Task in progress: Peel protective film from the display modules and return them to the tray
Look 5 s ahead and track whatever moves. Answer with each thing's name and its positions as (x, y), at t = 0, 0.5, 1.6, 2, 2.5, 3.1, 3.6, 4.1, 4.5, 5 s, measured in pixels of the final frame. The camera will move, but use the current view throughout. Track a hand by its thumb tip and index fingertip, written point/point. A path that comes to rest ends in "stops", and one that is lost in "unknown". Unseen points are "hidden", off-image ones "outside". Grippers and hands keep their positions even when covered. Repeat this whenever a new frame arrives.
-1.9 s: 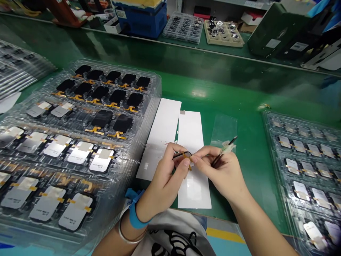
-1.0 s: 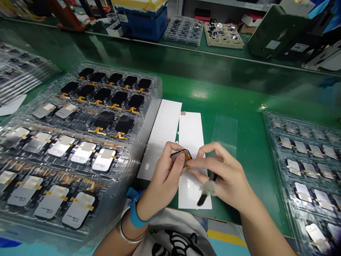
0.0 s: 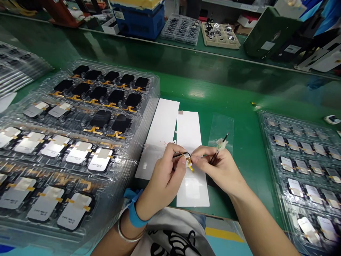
small display module with orange flex cable: (183, 158) (183, 157) (189, 158) (186, 156) (189, 162) (188, 160) (188, 160) (182, 160) (180, 159) (186, 165)
black tweezers with taped handle: (220, 149) (219, 149) (202, 103) (220, 122) (238, 179) (235, 175) (234, 176) (236, 179) (241, 186) (302, 204)
small grey square sticker: (181, 112) (181, 112) (179, 111) (185, 123) (192, 162) (191, 160) (190, 161) hidden hidden hidden
left hand: (184, 156)/(186, 160) (188, 159)/(187, 156) (191, 161)/(194, 158) (190, 158)/(190, 159) (185, 154)/(190, 158) (187, 154)/(194, 158) (187, 153)/(194, 157) (190, 155)/(186, 161) (190, 152)/(185, 160) (192, 159)/(189, 168)
right hand: (190, 156)/(191, 165) (190, 157)/(193, 164) (188, 101)/(193, 104) (207, 117)/(213, 120) (223, 168)/(226, 171) (219, 165)/(223, 169) (218, 166)/(222, 169) (219, 168)/(226, 171) (219, 172)/(227, 176) (261, 180)/(274, 187)

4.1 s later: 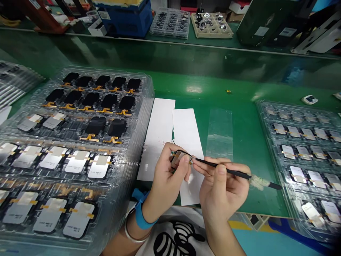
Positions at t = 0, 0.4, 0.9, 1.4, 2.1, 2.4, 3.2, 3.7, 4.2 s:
small display module with orange flex cable: (181, 159) (179, 159) (186, 163) (222, 184) (218, 184) (217, 179) (214, 173) stops
black tweezers with taped handle: (237, 173) (241, 181) (304, 193) (276, 187) (284, 187) (316, 212) (292, 212) (291, 213) (287, 213)
left hand: (188, 153)/(185, 160) (188, 151)/(184, 159) (191, 157)/(189, 166) (227, 190)/(227, 192) (220, 186)/(226, 187) (220, 180)/(230, 176) (217, 178)/(225, 152) stops
right hand: (219, 163)/(225, 166) (219, 168)/(227, 171) (261, 172)/(275, 178) (247, 182)/(253, 182) (257, 181)/(269, 183) (269, 193)/(293, 201) (240, 187)/(266, 196) (240, 189)/(268, 198) (238, 189)/(264, 199)

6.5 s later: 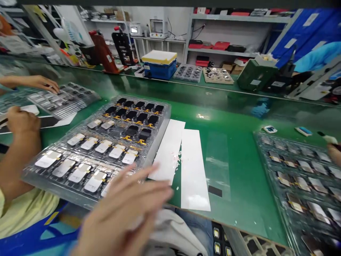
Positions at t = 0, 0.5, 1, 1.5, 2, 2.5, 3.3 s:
black tweezers with taped handle: hidden (222, 195) (192, 227) (180, 246) outside outside (277, 228)
white backing sheet with pink scraps: (168, 150) (168, 150) (170, 155) (177, 165) (184, 181) (201, 214) outside
plain white backing sheet: (193, 168) (193, 168) (196, 166) (211, 165) stops

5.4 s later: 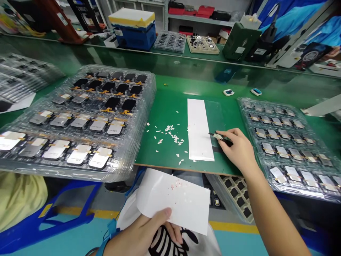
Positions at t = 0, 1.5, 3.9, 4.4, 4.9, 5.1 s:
black tweezers with taped handle: (221, 137) (197, 122) (165, 103) (175, 114) (166, 147) (168, 134)
white backing sheet with pink scraps: (174, 200) (165, 190) hidden hidden (160, 191) (159, 191)
plain white backing sheet: (199, 129) (190, 127) (162, 102) (164, 112) (154, 135) (155, 127)
left hand: (175, 205)/(184, 238) (165, 192)/(174, 216) unknown
right hand: (220, 140)/(216, 133) (191, 131)/(188, 116) (177, 100)/(168, 100) (184, 107)/(167, 109) (169, 132)/(155, 133) (174, 120)/(155, 124)

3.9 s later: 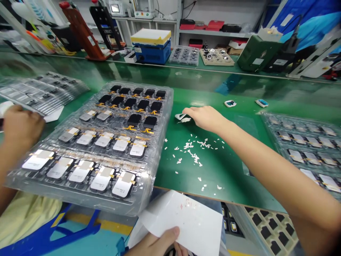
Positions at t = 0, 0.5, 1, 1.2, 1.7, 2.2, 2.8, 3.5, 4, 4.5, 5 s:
black tweezers with taped handle: (184, 118) (196, 132) (188, 170) (190, 155) (205, 166) (197, 147) (198, 135) (197, 155) (219, 132) (205, 124) (194, 155)
white backing sheet with pink scraps: hidden hidden (180, 220) (180, 221) (171, 214) (172, 208) (174, 208) stops
plain white backing sheet: (181, 117) (185, 129) (175, 155) (176, 146) (186, 156) (189, 141) (193, 132) (189, 148) (219, 128) (205, 121) (187, 146)
right hand: (197, 116)/(187, 114) (207, 125)/(188, 126) (191, 151)/(175, 152) (197, 140)/(176, 143) (210, 152)/(184, 152) (210, 144)/(192, 139) (213, 134)/(197, 131) (213, 150)/(194, 146) (234, 136)/(226, 132) (222, 128)/(210, 124) (213, 152)/(193, 145)

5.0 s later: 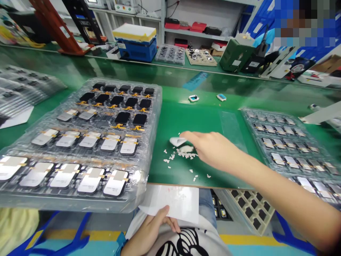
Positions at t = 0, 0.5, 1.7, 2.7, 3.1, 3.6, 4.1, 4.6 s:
black tweezers with taped handle: (185, 149) (183, 142) (173, 174) (184, 170) (171, 173) (176, 168) (179, 172) (179, 195)
plain white backing sheet: (178, 141) (179, 139) (164, 167) (177, 156) (167, 160) (170, 157) (172, 158) (171, 173)
right hand: (202, 145)/(184, 140) (197, 139)/(183, 137) (187, 158)/(173, 162) (201, 161)/(183, 156) (186, 161)/(179, 162) (191, 157)/(180, 157) (193, 161)/(181, 159) (192, 175)/(181, 173)

